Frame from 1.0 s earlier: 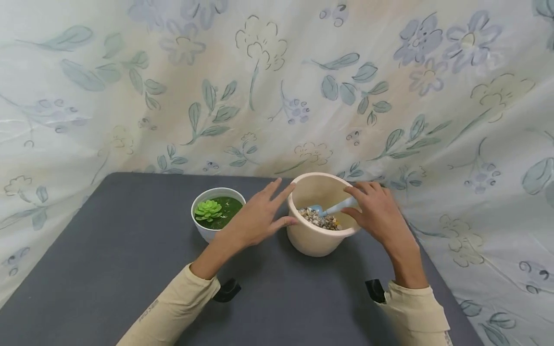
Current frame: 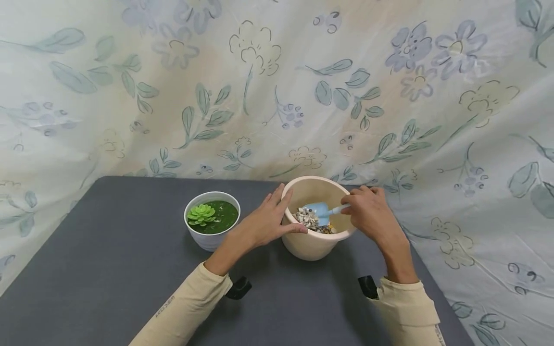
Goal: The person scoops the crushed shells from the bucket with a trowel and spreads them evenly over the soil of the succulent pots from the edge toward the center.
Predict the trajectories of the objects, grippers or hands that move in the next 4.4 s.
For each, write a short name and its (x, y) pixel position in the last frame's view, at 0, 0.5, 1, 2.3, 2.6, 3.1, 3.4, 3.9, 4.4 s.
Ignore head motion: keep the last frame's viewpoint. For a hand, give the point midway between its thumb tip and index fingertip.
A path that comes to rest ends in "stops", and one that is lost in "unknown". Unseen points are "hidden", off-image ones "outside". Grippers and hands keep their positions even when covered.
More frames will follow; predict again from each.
light blue trowel: (330, 212) (330, 210) (340, 204) (232, 220) (226, 222) (231, 218) (245, 209) (313, 197) (334, 207)
right hand: (345, 209) (347, 209) (363, 205) (248, 215) (246, 209) (253, 202) (262, 203) (336, 194) (351, 200)

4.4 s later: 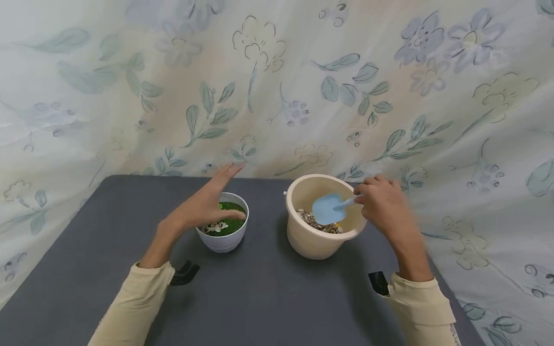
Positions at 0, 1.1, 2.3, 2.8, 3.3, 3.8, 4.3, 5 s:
light blue trowel: (340, 206) (322, 213) (342, 197) (297, 196) (262, 203) (239, 211) (234, 206) (294, 191)
left hand: (246, 191) (311, 209) (297, 203) (237, 209) (215, 215) (211, 213) (209, 212) (207, 216)
right hand: (358, 199) (342, 211) (371, 194) (324, 192) (285, 196) (260, 203) (253, 197) (322, 188)

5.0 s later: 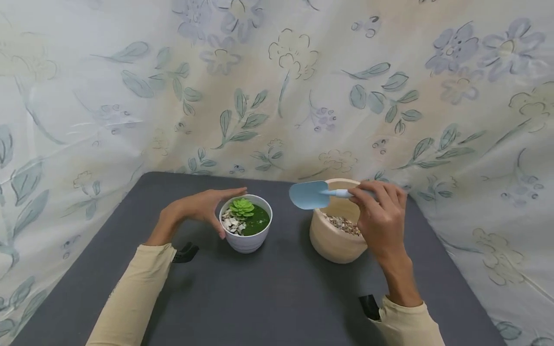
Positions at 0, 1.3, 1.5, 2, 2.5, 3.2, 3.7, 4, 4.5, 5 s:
light blue trowel: (325, 193) (350, 213) (350, 216) (350, 217) (364, 213) (364, 206) (324, 205) (300, 208) (268, 215) (266, 211)
left hand: (238, 214) (332, 220) (332, 220) (332, 220) (332, 221) (314, 216) (258, 211) (243, 218) (238, 218) (236, 217)
right hand: (353, 192) (365, 212) (370, 213) (367, 210) (387, 209) (390, 203) (349, 201) (322, 203) (285, 208) (284, 202)

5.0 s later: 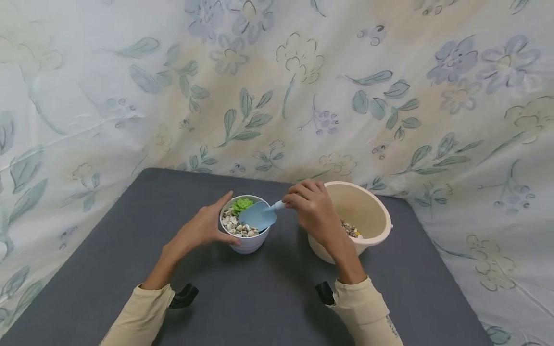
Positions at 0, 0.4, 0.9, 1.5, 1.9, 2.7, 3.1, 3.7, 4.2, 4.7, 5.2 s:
light blue trowel: (268, 210) (277, 209) (330, 204) (371, 204) (361, 208) (350, 217) (352, 214) (361, 211) (368, 206) (331, 203) (284, 211)
left hand: (237, 216) (239, 219) (242, 219) (251, 209) (321, 212) (334, 220) (334, 219) (333, 218) (329, 214) (282, 215) (245, 220)
right hand: (287, 202) (300, 203) (354, 203) (402, 204) (378, 204) (370, 211) (370, 207) (384, 205) (396, 201) (357, 196) (305, 202)

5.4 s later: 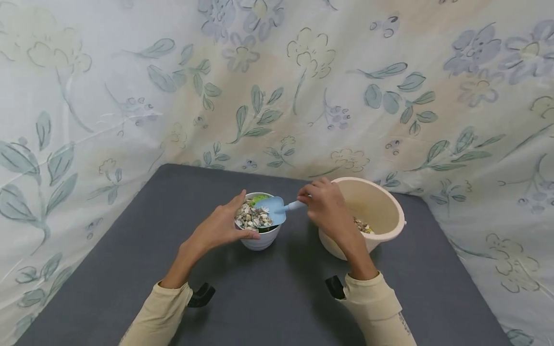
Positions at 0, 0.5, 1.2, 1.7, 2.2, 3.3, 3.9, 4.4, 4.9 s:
light blue trowel: (283, 209) (284, 204) (344, 198) (363, 201) (372, 206) (366, 213) (379, 208) (357, 200) (296, 207)
left hand: (254, 213) (252, 213) (253, 214) (254, 212) (325, 207) (351, 219) (345, 213) (283, 192) (254, 211)
right hand: (302, 199) (301, 198) (372, 197) (394, 199) (388, 197) (385, 211) (404, 208) (381, 200) (314, 203)

